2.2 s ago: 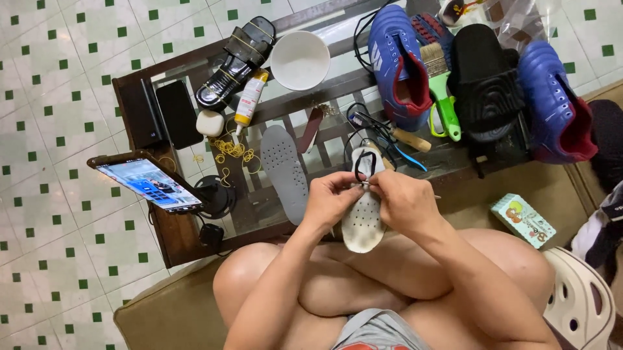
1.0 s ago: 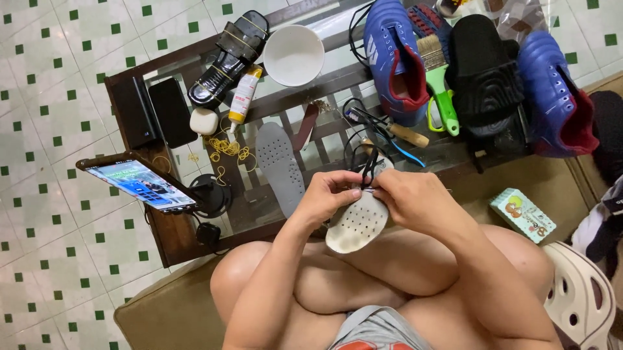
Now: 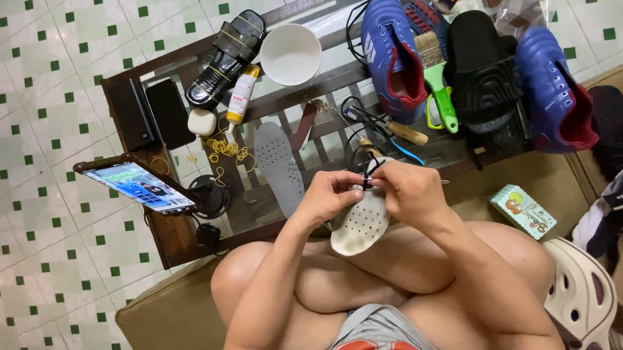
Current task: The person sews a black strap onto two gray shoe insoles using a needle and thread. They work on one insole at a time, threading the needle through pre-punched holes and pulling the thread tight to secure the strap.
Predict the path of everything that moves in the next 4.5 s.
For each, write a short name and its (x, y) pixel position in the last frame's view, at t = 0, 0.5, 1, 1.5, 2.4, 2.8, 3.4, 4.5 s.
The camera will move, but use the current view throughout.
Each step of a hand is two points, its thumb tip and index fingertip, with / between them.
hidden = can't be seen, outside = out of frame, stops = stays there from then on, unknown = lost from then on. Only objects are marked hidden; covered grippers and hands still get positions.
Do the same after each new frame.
perforated insole with white top and gray underside: (366, 207) (364, 206) (361, 207) (362, 207) (365, 206) (366, 205) (331, 170) (349, 182)
black lace strap: (370, 167) (372, 167) (365, 167) (367, 167) (365, 167) (365, 165) (314, 149) (323, 151)
thin metal needle tool: (373, 179) (380, 171) (372, 185) (368, 188) (372, 178) (374, 180) (397, 162) (369, 143)
left hand: (360, 197)/(365, 182) (354, 198)/(362, 185) (352, 196)/(359, 180) (354, 197)/(362, 178) (365, 200)/(365, 185) (362, 196)/(364, 182) (315, 165)/(314, 150) (335, 185)/(330, 163)
right hand: (374, 174)/(377, 179) (379, 169)/(378, 172) (375, 189)/(378, 183) (369, 187)/(380, 188) (373, 176)/(378, 183) (379, 180)/(381, 179) (395, 165)/(393, 162) (376, 153)/(374, 152)

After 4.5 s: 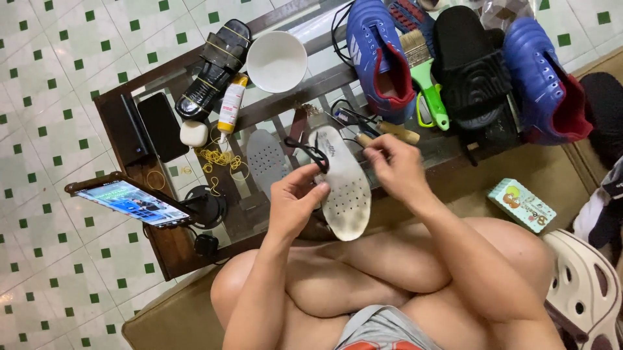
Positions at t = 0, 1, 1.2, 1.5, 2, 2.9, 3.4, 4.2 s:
perforated insole with white top and gray underside: (342, 185) (349, 196) (349, 195) (352, 197) (352, 196) (354, 202) (357, 208) (354, 201)
black lace strap: (313, 155) (332, 162) (331, 163) (334, 162) (339, 161) (347, 164) stops
thin metal needle tool: (361, 144) (366, 177) (363, 177) (360, 180) (360, 181) (357, 185) (367, 176) (354, 187)
left hand: (327, 188)/(322, 166) (342, 192)/(337, 180) (342, 193)/(338, 181) (343, 194)/(339, 180) (345, 195)/(345, 179) (348, 194)/(350, 181) (352, 197)/(353, 184) (349, 194)/(350, 178)
right hand: (368, 154)/(366, 152) (370, 180)/(371, 177) (367, 180)/(368, 178) (360, 180)/(362, 176) (359, 182)/(368, 182) (354, 178)/(370, 187) (365, 173)/(368, 182) (359, 186)/(368, 185)

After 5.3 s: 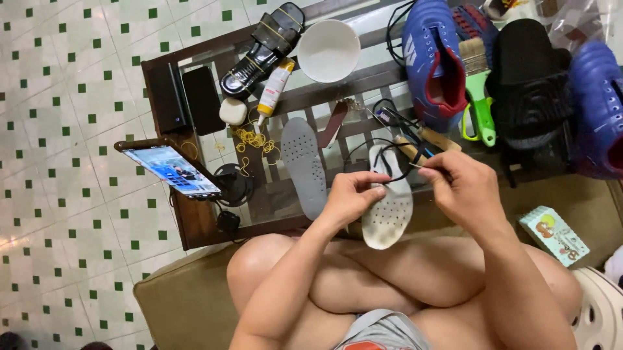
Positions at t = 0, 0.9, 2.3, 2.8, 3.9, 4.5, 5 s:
perforated insole with white top and gray underside: (388, 195) (386, 197) (385, 193) (388, 188) (392, 194) (399, 202) (387, 190)
black lace strap: (400, 161) (395, 155) (408, 153) (419, 143) (418, 146) (425, 153) (419, 147)
thin metal needle tool: (419, 167) (392, 181) (425, 158) (442, 157) (395, 180) (442, 152) (445, 152)
left hand: (383, 193)/(387, 176) (384, 188)/(386, 171) (381, 188)/(383, 174) (379, 181)/(378, 164) (384, 186)/(385, 173) (394, 190)/(396, 177) (381, 183)/(383, 169)
right hand: (422, 170)/(423, 168) (396, 183)/(403, 183) (426, 164)/(430, 158) (446, 167)/(447, 161) (395, 175)/(406, 180) (442, 148)/(446, 155) (449, 160)/(452, 154)

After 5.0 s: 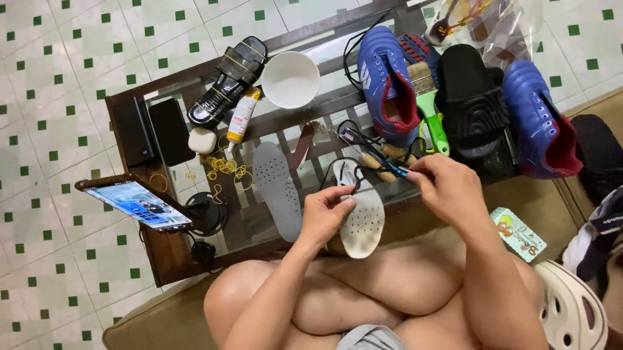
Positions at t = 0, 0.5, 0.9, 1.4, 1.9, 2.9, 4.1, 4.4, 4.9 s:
perforated insole with white top and gray underside: (359, 209) (356, 211) (351, 209) (355, 206) (364, 216) (341, 220) (338, 205) (342, 202) (345, 200)
black lace strap: (384, 167) (377, 172) (360, 174) (365, 177) (392, 173) (377, 182) (374, 178) (381, 175) (384, 174)
thin metal needle tool: (407, 170) (360, 197) (355, 196) (367, 183) (421, 156) (429, 173) (364, 197) (358, 198) (353, 197)
left hand: (353, 203)/(354, 189) (352, 204)/(352, 189) (352, 204)/(351, 189) (350, 200)/(354, 189) (359, 206)/(365, 194) (333, 209)/(336, 194) (331, 201)/(332, 185) (338, 201)/(337, 182) (344, 202)/(344, 183)
right hand: (410, 178)/(413, 172) (367, 200)/(372, 197) (362, 200)/(365, 197) (376, 183)/(373, 182) (431, 161)/(429, 162) (437, 178)/(438, 177) (369, 207)/(362, 196) (362, 205)/(358, 195) (360, 203)/(359, 196)

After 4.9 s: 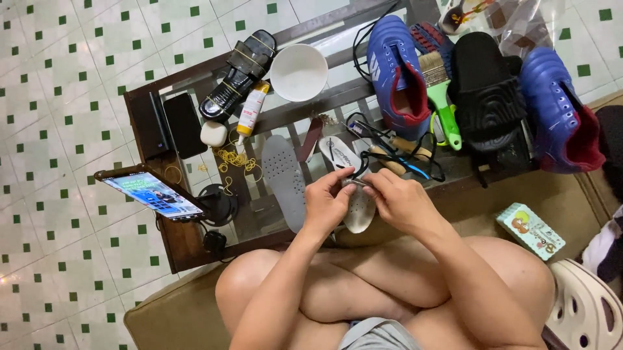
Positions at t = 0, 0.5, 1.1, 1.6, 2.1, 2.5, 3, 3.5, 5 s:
perforated insole with white top and gray underside: (352, 186) (359, 191) (363, 192) (360, 194) (361, 196) (354, 192) (360, 191) (359, 192) (364, 198)
thin metal needle tool: (359, 182) (367, 179) (398, 159) (417, 142) (435, 135) (420, 147) (377, 181) (364, 185) (370, 187)
right hand: (366, 188)/(365, 181) (370, 181)/(373, 181) (401, 157)/(401, 158) (427, 151)/(423, 147) (442, 144)/(441, 140) (426, 152)/(425, 149) (385, 185)/(384, 180) (371, 186)/(373, 184) (378, 190)/(382, 187)

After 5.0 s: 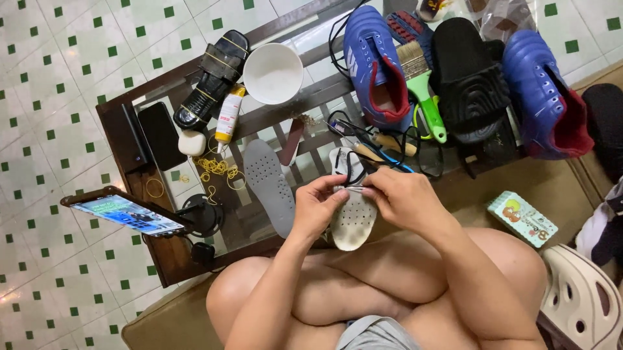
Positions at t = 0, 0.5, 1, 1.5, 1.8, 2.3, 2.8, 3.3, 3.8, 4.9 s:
perforated insole with white top and gray underside: (352, 199) (353, 203) (357, 204) (348, 196) (350, 190) (351, 190) (362, 177) (355, 170) (347, 178) (347, 182)
black lace strap: (378, 163) (375, 164) (376, 164) (383, 163) (387, 164) (386, 162) (396, 157) (397, 153) stops
thin metal needle tool: (357, 189) (355, 186) (383, 166) (398, 160) (421, 167) hidden hidden hidden (347, 182) (347, 182)
left hand: (348, 193)/(345, 178) (347, 195)/(346, 180) (352, 195)/(352, 179) (343, 194)/(329, 157) (342, 199)/(328, 157) (342, 194)/(327, 159) (326, 181)/(336, 173) (340, 186)/(342, 186) (332, 184)/(336, 182) (336, 185)/(342, 184)
right hand: (365, 191)/(369, 187) (361, 182)/(369, 187) (382, 162)/(386, 168) (407, 165)/(408, 161) (430, 174)/(424, 155) (395, 202)/(378, 176) (370, 187)/(358, 180) (372, 169)/(369, 164) (353, 188)/(352, 183) (354, 187)/(354, 183)

